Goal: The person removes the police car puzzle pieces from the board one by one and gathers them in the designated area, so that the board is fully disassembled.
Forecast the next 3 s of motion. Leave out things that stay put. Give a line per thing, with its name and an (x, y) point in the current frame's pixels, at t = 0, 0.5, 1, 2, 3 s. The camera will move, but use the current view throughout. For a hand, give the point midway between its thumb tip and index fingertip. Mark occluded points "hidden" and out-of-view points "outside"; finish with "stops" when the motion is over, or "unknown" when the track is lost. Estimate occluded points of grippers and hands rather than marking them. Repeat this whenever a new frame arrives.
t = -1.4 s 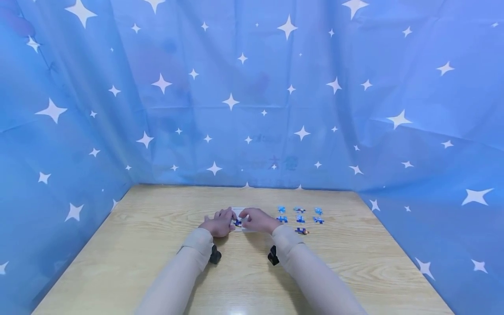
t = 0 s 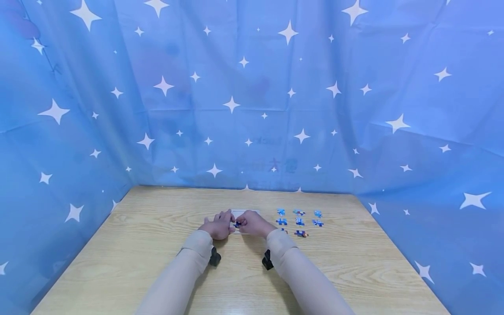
dark blue puzzle piece: (237, 225) (245, 221) (257, 219) (291, 217) (321, 233)
right hand: (246, 229) (251, 224) (263, 219) (296, 218) (328, 234)

